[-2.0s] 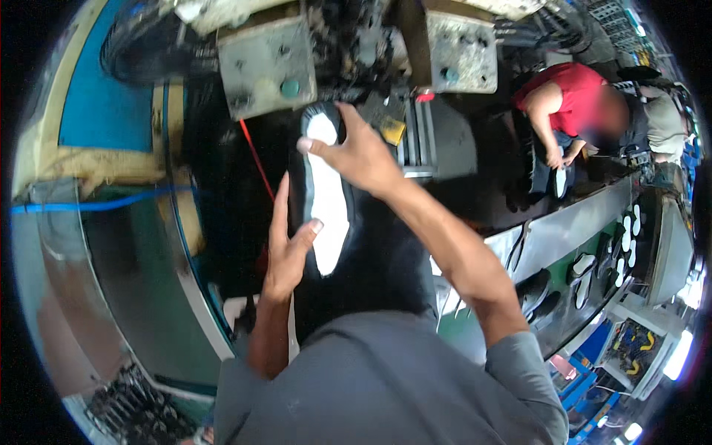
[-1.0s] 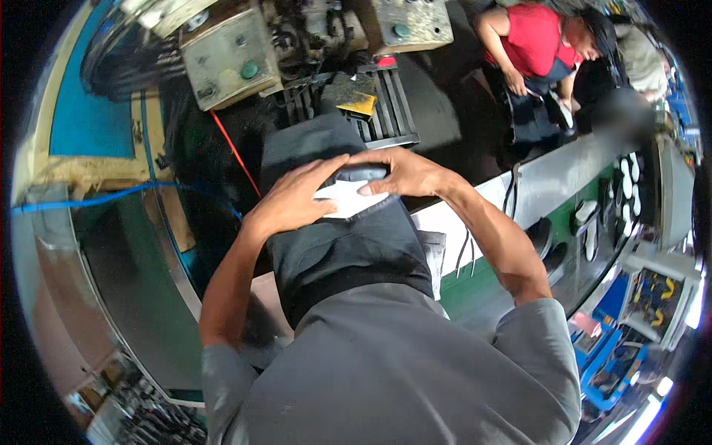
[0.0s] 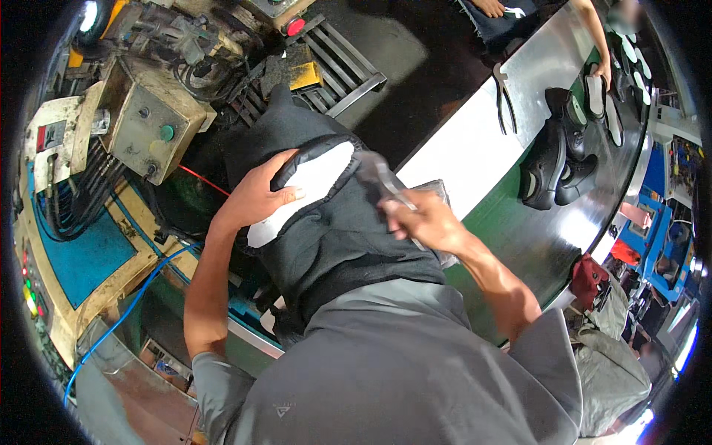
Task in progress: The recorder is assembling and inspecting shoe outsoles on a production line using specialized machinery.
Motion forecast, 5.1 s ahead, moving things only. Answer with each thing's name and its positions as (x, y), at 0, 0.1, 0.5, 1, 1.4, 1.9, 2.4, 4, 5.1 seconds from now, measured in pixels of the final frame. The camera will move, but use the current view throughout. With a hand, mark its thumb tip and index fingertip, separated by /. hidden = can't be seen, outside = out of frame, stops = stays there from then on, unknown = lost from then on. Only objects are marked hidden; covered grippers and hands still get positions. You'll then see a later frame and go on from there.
black shoe with white insole: (305, 187) (305, 191) (294, 194) (297, 190) (298, 191) (299, 204) (292, 215) hidden hidden
black shoe with white insole: (543, 165) (543, 165) (543, 165) (543, 165) (543, 165) (543, 165) (543, 165) (543, 165) (476, 208)
metal lasting pliers: (392, 191) (356, 200) (331, 196) (334, 201) (335, 200) (354, 190) (355, 178) (475, 177) hidden
left hand: (303, 192)/(294, 152) (305, 194)/(295, 155) (307, 194)/(295, 157) (308, 192)/(296, 155) (306, 191)/(295, 153) (315, 171)/(308, 156) (316, 216)/(308, 166) (192, 314)/(180, 310) (387, 140)/(384, 113)
right hand: (392, 204)/(394, 221) (360, 212)/(367, 229) (342, 215)/(354, 221) (338, 211)/(341, 227) (338, 209)/(335, 227) (383, 207)/(387, 206) (352, 206)/(365, 203) (448, 173)/(465, 163) (469, 217)/(466, 182)

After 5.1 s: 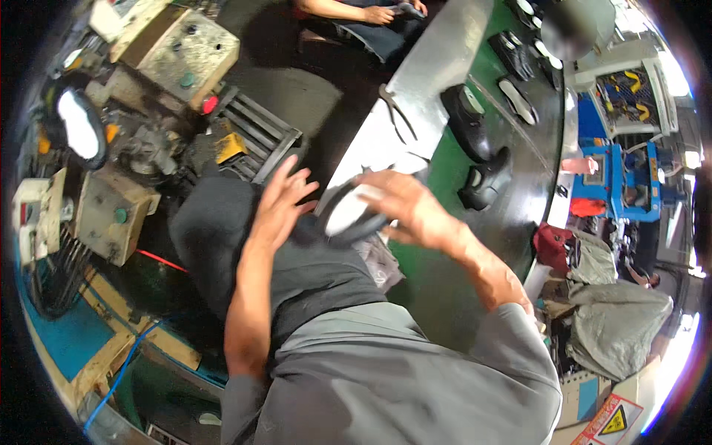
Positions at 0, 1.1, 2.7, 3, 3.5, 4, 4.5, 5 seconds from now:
black shoe with white insole: (80, 125) (80, 125) (80, 125) (80, 125) (80, 125) (69, 122) (48, 234) (73, 274)
black shoe with white insole: (362, 208) (253, 256) (252, 237) (252, 241) (245, 236) (208, 137) (91, 93) (88, 108)
left hand: (292, 180)/(290, 160) (203, 230)/(202, 214) (205, 204)/(210, 198) (201, 219)/(201, 209) (201, 225)/(203, 210) (78, 140)/(93, 127) (90, 276)/(80, 228) (138, 300)/(91, 279)
right hand: (384, 226)/(367, 195) (221, 246)/(214, 207) (293, 285)/(252, 263) (303, 279)/(269, 270) (302, 278)/(270, 268) (248, 203)/(218, 171) (113, 135)/(92, 112) (108, 148)/(84, 124)

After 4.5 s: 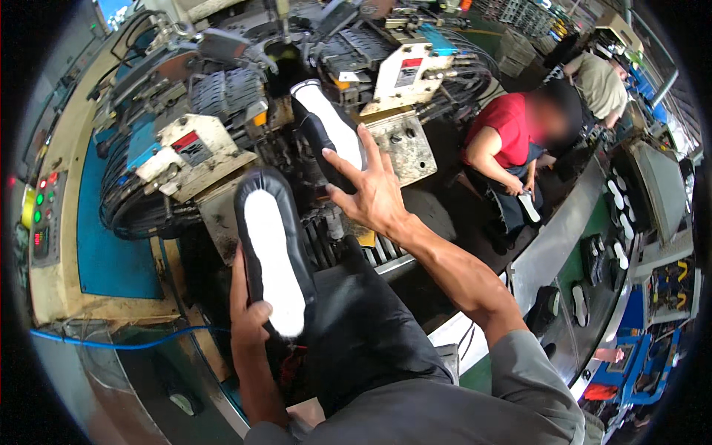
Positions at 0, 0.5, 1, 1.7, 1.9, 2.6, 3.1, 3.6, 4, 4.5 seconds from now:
black shoe with white insole: (274, 254) (268, 302) (287, 272) (360, 320) (359, 326) (366, 328) stops
black shoe with white insole: (329, 131) (313, 139) (305, 119) hidden hidden hidden hidden hidden hidden hidden
metal lasting pliers: (468, 333) (468, 333) (468, 333) (468, 333) (468, 333) (464, 322) (379, 314) (376, 315) (382, 301) (380, 312)
left hand: (267, 305)/(248, 238) (291, 344)/(238, 293) (306, 315)/(260, 278) (362, 337)/(334, 314) (350, 313)/(330, 305) (345, 315)/(327, 310) (362, 327)/(334, 305) (365, 326)/(337, 304) (364, 317)/(336, 299) (364, 346)/(339, 326)
right hand: (335, 192)/(327, 154) (314, 193)/(308, 153) (290, 154)/(286, 115) (326, 191)/(320, 158) (430, 276)/(436, 260) (466, 318)/(454, 319) (390, 324)/(402, 322) (400, 315)/(400, 308) (396, 308)/(403, 299) (386, 317)/(398, 312)

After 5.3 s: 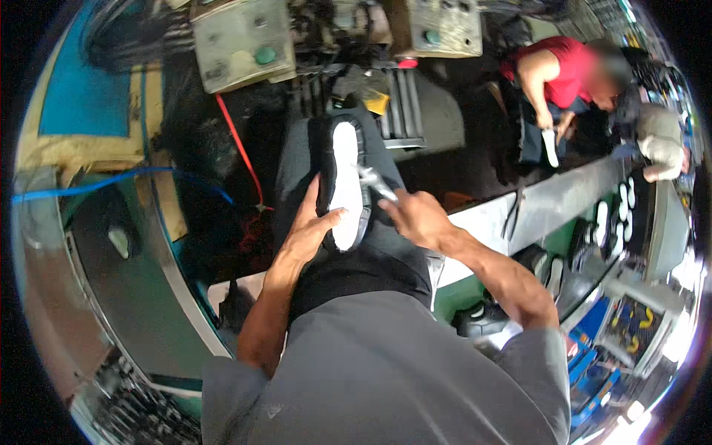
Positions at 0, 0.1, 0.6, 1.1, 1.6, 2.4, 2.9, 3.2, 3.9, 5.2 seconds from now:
black shoe with white insole: (345, 182) (330, 180) (147, 279) (125, 250) stops
black shoe with white insole: (481, 319) (481, 319) (481, 319) (481, 319) (471, 320) (479, 237) (373, 221) (381, 226) (382, 218) (401, 211)
metal lasting pliers: (379, 187) (395, 177) (405, 182) (470, 229) stops
left hand: (346, 211)/(326, 171) (326, 214)/(309, 177) (170, 274)/(156, 272) (224, 164)/(224, 147) (323, 137)/(326, 122) (463, 234)/(465, 205) (354, 187)/(355, 145) (356, 179)/(367, 146) (361, 178)/(369, 146) (384, 219)/(370, 184)
right hand: (382, 204)/(396, 206) (388, 196)/(394, 203) (416, 181)/(410, 196) (450, 230)/(458, 231) (480, 325)/(478, 340) (445, 304)/(465, 275) (385, 240)/(399, 202) (374, 209)/(391, 158) (393, 202)/(395, 146) (406, 230)/(419, 193)

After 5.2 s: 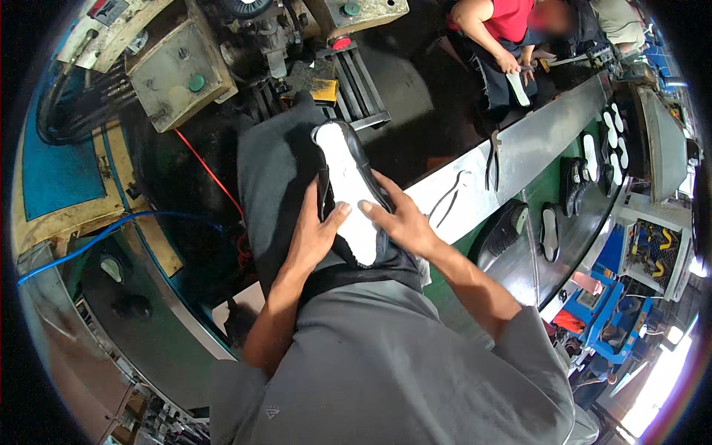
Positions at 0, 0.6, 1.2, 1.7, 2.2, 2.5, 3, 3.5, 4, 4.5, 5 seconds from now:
black shoe with white insole: (245, 7) (245, 7) (245, 7) outside (174, 160) (212, 194) (237, 185) (236, 187) (225, 176) (231, 183) (219, 201)
black shoe with white insole: (350, 192) (339, 188) (345, 166) outside outside outside outside outside outside outside outside
left hand: (340, 205)/(320, 175) (297, 133)/(294, 117) (293, 122)/(299, 122) outside (153, 187)/(190, 156) (191, 209)/(219, 193) (228, 199)/(231, 183) (226, 205)/(228, 190) (217, 189)/(222, 176) (227, 200)/(233, 179) (218, 213)/(224, 191)
right hand: (361, 210)/(370, 169) (353, 253)/(335, 223) (363, 242)/(349, 209) (325, 74)/(317, 19) (239, 3)/outside (228, 19)/outside outside (288, 64)/(293, 53) (294, 82)/(288, 64) outside (229, 16)/outside

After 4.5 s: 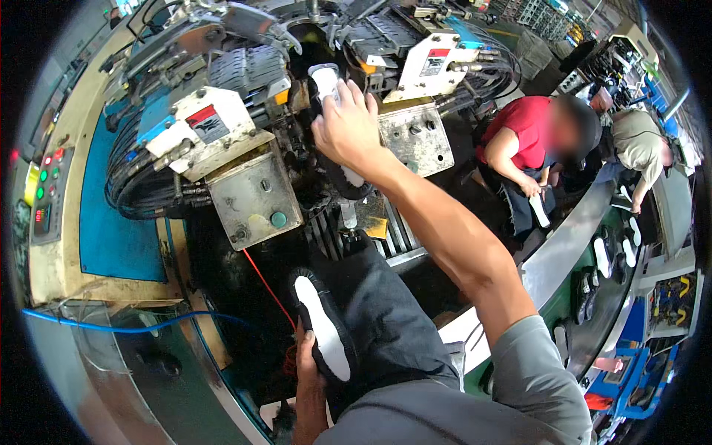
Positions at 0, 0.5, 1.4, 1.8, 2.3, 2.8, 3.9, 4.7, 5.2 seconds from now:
black shoe with white insole: (323, 326) (313, 332) (373, 284) (350, 283) (316, 326) (158, 368) stops
black shoe with white insole: (337, 128) (336, 126) (310, 59) (326, 81) (326, 81) (326, 81) (326, 81) hidden hidden
black shoe with white insole: hidden hidden hidden hidden hidden hidden (502, 362) (397, 342) (400, 342)
left hand: (309, 332)/(309, 312) (299, 340)/(301, 321) (363, 283)/(355, 267) (335, 288)/(340, 265) (314, 347)/(295, 318) (185, 383)/(168, 378) (415, 312)/(414, 299) (371, 301)/(369, 285) (382, 300)/(380, 285)
right hand: (315, 120)/(330, 96) (324, 183)/(322, 147) (290, 108)/(289, 72) (309, 126)/(312, 90) (336, 328)/(330, 311) (363, 329)/(354, 326) (511, 361)/(501, 357) (406, 313)/(401, 296) (390, 321)/(396, 292)

